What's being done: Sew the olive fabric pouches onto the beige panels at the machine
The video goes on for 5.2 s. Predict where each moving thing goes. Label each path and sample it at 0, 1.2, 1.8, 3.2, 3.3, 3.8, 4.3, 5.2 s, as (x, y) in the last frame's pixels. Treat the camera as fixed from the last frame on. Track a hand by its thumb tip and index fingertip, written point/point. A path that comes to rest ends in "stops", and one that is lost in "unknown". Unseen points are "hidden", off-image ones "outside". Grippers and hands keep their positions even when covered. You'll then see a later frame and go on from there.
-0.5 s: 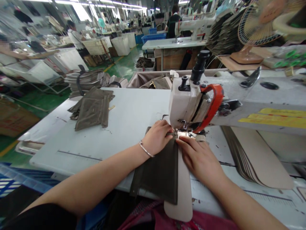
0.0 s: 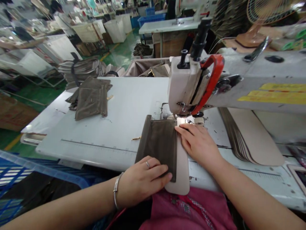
olive fabric pouch: (158, 147) (159, 153) (159, 140) (160, 116) (160, 114) (160, 107) (160, 104) (159, 104)
beige rounded panel: (181, 155) (182, 158) (182, 149) (177, 126) (177, 126) (176, 121) stops
left hand: (162, 184)/(173, 178) (174, 137)/(176, 124) (171, 174)/(178, 169) (168, 142)/(175, 140) (169, 140)/(175, 138) (171, 130)/(176, 129) (171, 124)/(176, 123) (170, 125)/(176, 125)

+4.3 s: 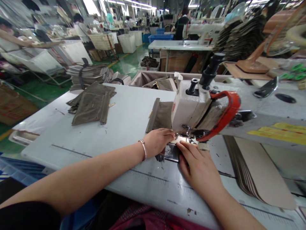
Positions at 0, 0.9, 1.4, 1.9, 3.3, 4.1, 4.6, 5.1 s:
olive fabric pouch: (94, 104) (94, 104) (94, 104) (94, 104) (94, 104) (94, 104) (95, 102) (124, 134)
beige rounded panel: (264, 171) (264, 171) (264, 171) (271, 170) (175, 190) (173, 185) (173, 182) (172, 180)
left hand: (171, 141)/(176, 140) (171, 142)/(176, 142) (169, 129)/(167, 130) (159, 129)/(164, 121) (171, 154)/(176, 148) (171, 151)/(176, 145) (91, 120)/(99, 111) (108, 152)/(121, 155)

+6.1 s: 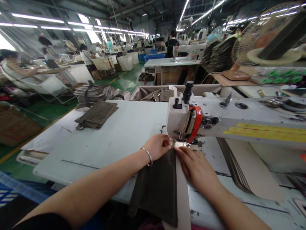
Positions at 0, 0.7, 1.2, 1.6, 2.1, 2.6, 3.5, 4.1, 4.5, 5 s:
olive fabric pouch: (156, 185) (158, 180) (154, 186) (154, 186) (154, 186) (156, 185) (157, 180) (158, 177) stops

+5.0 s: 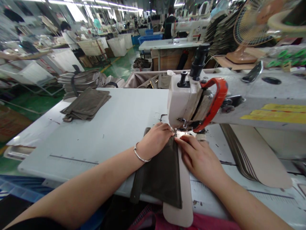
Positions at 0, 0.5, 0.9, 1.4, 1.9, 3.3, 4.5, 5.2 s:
olive fabric pouch: (160, 169) (159, 170) (159, 164) (158, 164) (157, 170) (158, 157) (158, 134) (159, 121)
beige rounded panel: (185, 176) (183, 173) (183, 171) (182, 176) (182, 176) (183, 170) (179, 139) (177, 134)
left hand: (175, 136)/(175, 137) (172, 163)/(176, 143) (165, 214)/(176, 206) (163, 196)/(176, 191) (171, 151)/(177, 141) (170, 199)/(177, 193) (171, 165)/(176, 163) (173, 145)/(175, 146)
right hand: (184, 151)/(176, 139) (185, 158)/(176, 145) (186, 166)/(178, 154) (187, 167)/(177, 153) (188, 167)/(177, 153) (187, 167)/(178, 155) (186, 167)/(178, 155) (183, 155)/(177, 144)

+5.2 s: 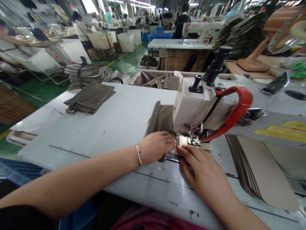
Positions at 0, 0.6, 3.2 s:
olive fabric pouch: (163, 123) (162, 116) hidden
beige rounded panel: (267, 172) (267, 172) (190, 179)
left hand: (174, 149)/(176, 150) (174, 140)/(178, 140) (168, 150)/(176, 144)
right hand: (183, 161)/(179, 149) (181, 155)/(177, 142) unknown

